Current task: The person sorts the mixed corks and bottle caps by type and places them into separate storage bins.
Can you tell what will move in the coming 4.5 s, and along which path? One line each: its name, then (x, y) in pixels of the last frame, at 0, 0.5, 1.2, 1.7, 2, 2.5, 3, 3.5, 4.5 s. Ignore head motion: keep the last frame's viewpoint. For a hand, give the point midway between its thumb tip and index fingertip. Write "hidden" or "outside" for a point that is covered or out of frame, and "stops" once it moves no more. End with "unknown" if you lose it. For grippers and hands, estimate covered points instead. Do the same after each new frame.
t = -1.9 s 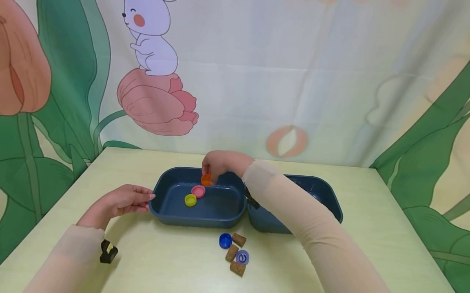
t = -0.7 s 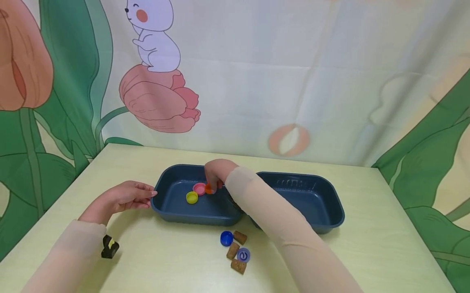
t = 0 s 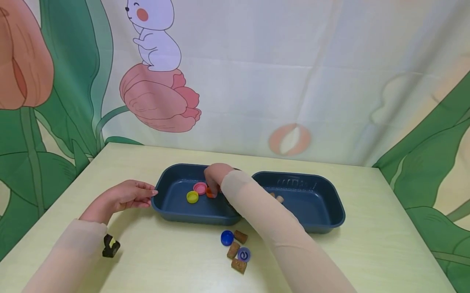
right hand: (212, 188) (211, 189) (216, 182) (220, 179) (221, 181) (223, 183) (229, 196) (239, 218) (239, 228)

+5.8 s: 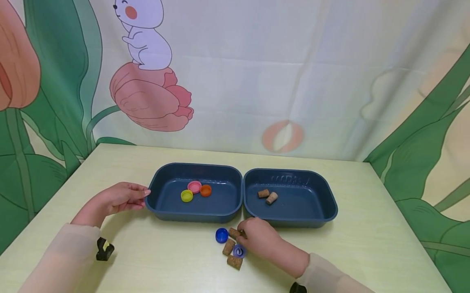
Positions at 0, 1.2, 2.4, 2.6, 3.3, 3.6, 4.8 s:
brown cork: (235, 234) (244, 235) (280, 235) (285, 232) (297, 217) (301, 211) (290, 180)
right hand: (233, 227) (242, 228) (271, 226) (276, 223) (288, 207) (292, 201) (281, 174)

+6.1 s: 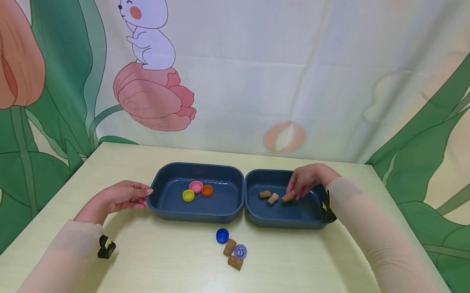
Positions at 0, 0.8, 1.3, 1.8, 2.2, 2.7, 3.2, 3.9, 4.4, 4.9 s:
right hand: (278, 189) (278, 192) (277, 192) (279, 192) (280, 188) (284, 179) (280, 184) (255, 226) (240, 239) (237, 238)

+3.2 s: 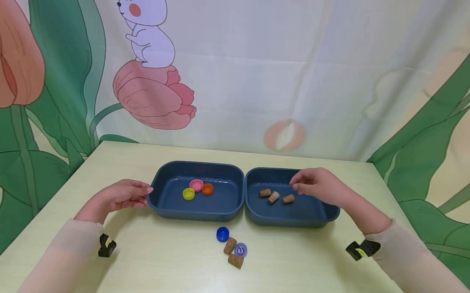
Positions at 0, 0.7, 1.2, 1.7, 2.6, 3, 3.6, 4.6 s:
translucent purple bottle cap: (241, 250) (241, 250) (241, 250) (241, 250) (241, 249) (241, 249) (245, 246) (246, 225)
right hand: (280, 183) (255, 224) (241, 237) (238, 237) (237, 238) (237, 238) (239, 234) (243, 216)

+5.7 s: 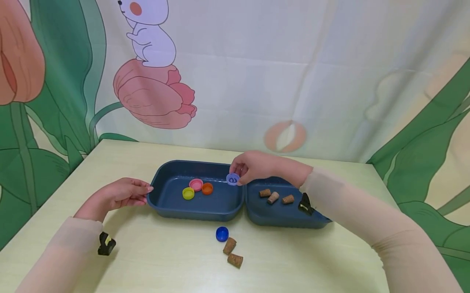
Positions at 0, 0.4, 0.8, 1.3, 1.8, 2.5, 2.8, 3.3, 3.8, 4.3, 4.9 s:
translucent purple bottle cap: (233, 179) (220, 172) (209, 174) (197, 185) (193, 190) (190, 196) (191, 199) (190, 204) (189, 208) stops
right hand: (230, 176) (219, 170) (208, 171) (198, 179) (194, 186) (192, 190) (193, 192) (193, 196) (193, 194) (192, 190) (203, 181)

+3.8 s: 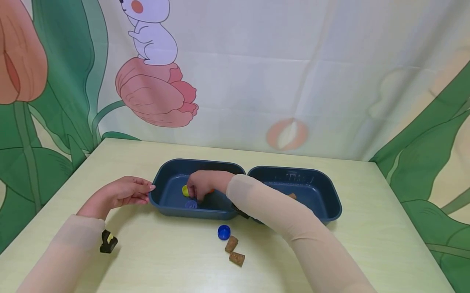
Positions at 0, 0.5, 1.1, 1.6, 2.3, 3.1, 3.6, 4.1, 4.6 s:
right hand: (195, 192) (194, 188) (205, 179) (231, 186) (242, 214) (235, 240) (234, 248) (236, 248) (243, 244)

